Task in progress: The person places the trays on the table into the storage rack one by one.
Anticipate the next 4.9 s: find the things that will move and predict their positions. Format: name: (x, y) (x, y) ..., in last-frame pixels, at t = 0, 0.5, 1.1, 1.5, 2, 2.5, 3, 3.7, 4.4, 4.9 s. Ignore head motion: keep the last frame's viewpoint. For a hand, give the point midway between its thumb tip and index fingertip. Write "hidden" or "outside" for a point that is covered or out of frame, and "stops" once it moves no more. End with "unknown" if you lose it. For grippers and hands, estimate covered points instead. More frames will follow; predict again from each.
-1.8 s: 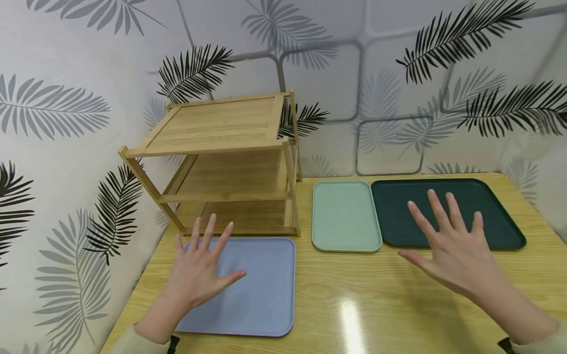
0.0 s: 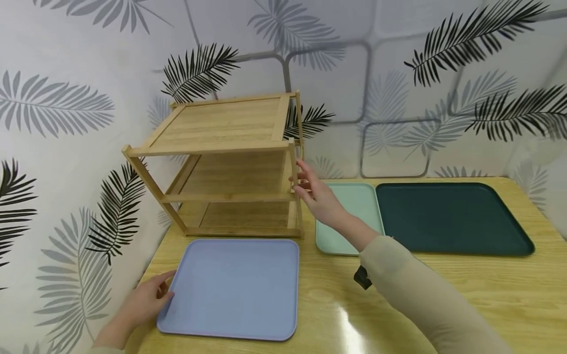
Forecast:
lavender blue tray: (236, 286) (235, 287) (232, 283) (225, 277) (214, 265) (196, 243) (183, 220) (179, 184) (196, 162) (204, 151)
left hand: (187, 274) (185, 275) (180, 266) (173, 259) (151, 255) (128, 242) (111, 228) (104, 200) (127, 177) (138, 163)

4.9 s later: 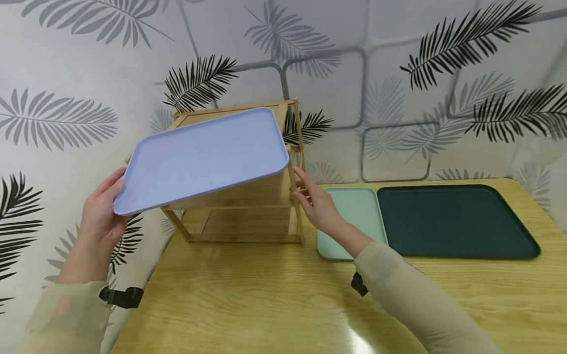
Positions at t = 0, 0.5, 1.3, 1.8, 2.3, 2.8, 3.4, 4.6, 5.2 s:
lavender blue tray: (204, 158) (203, 153) (210, 138) (216, 130) stops
small mint green tray: (351, 221) (351, 221) (351, 221) (351, 221) (351, 221) (351, 221) (351, 221) (350, 226) (344, 249)
left hand: (140, 172) (140, 171) (150, 167) (158, 158) (162, 154) (148, 179) (160, 180) stops
right hand: (295, 180) (295, 180) (295, 180) (295, 180) (295, 180) (295, 180) (296, 180) (346, 251) (334, 280)

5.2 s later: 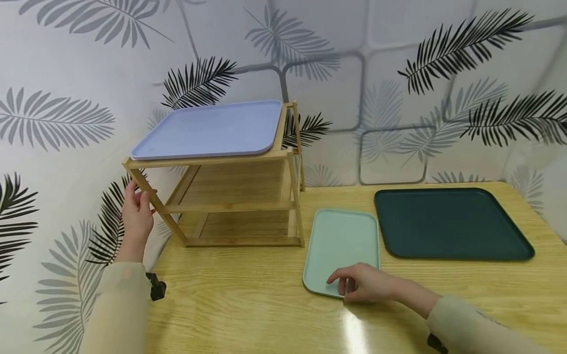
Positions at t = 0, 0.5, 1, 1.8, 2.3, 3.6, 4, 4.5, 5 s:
small mint green tray: (343, 252) (343, 254) (342, 256) (335, 286) (335, 285) (272, 263) (250, 251) (236, 232) (233, 209)
right hand: (333, 283) (341, 231) (344, 216) (353, 236) (359, 240) (324, 238) (306, 231) (292, 219) (282, 204)

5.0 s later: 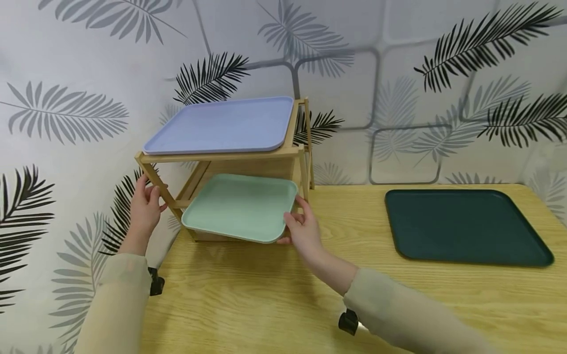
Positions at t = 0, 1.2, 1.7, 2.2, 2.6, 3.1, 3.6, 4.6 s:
small mint green tray: (243, 206) (242, 187) (243, 183) (245, 176) stops
dark green tray: (464, 226) (464, 226) (464, 226) (464, 226) (464, 226) (464, 226) (464, 226) (443, 236)
right hand: (292, 202) (280, 202) (279, 195) (275, 193) (276, 214) (354, 237) (405, 236) (371, 259)

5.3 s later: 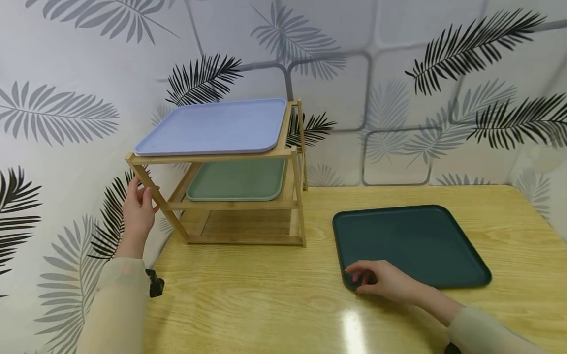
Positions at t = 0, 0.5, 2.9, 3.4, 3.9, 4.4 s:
dark green tray: (408, 246) (408, 247) (386, 281) (380, 288) (352, 297) (306, 293)
right hand: (348, 272) (417, 228) (450, 258) (443, 263) (415, 269) (365, 267)

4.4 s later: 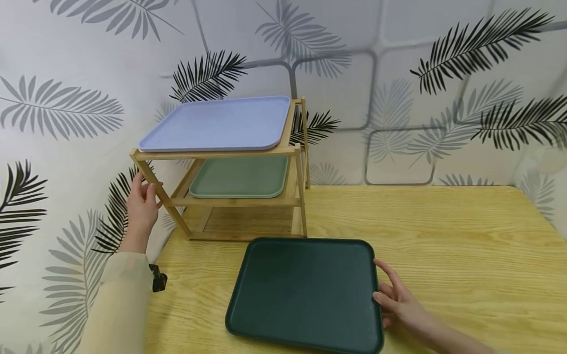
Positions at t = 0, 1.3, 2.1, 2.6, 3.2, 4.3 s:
dark green tray: (307, 291) (242, 250) (245, 241) (244, 241) (247, 231) hidden
right hand: (367, 266) (295, 238) (288, 244) (278, 272) (291, 256) unknown

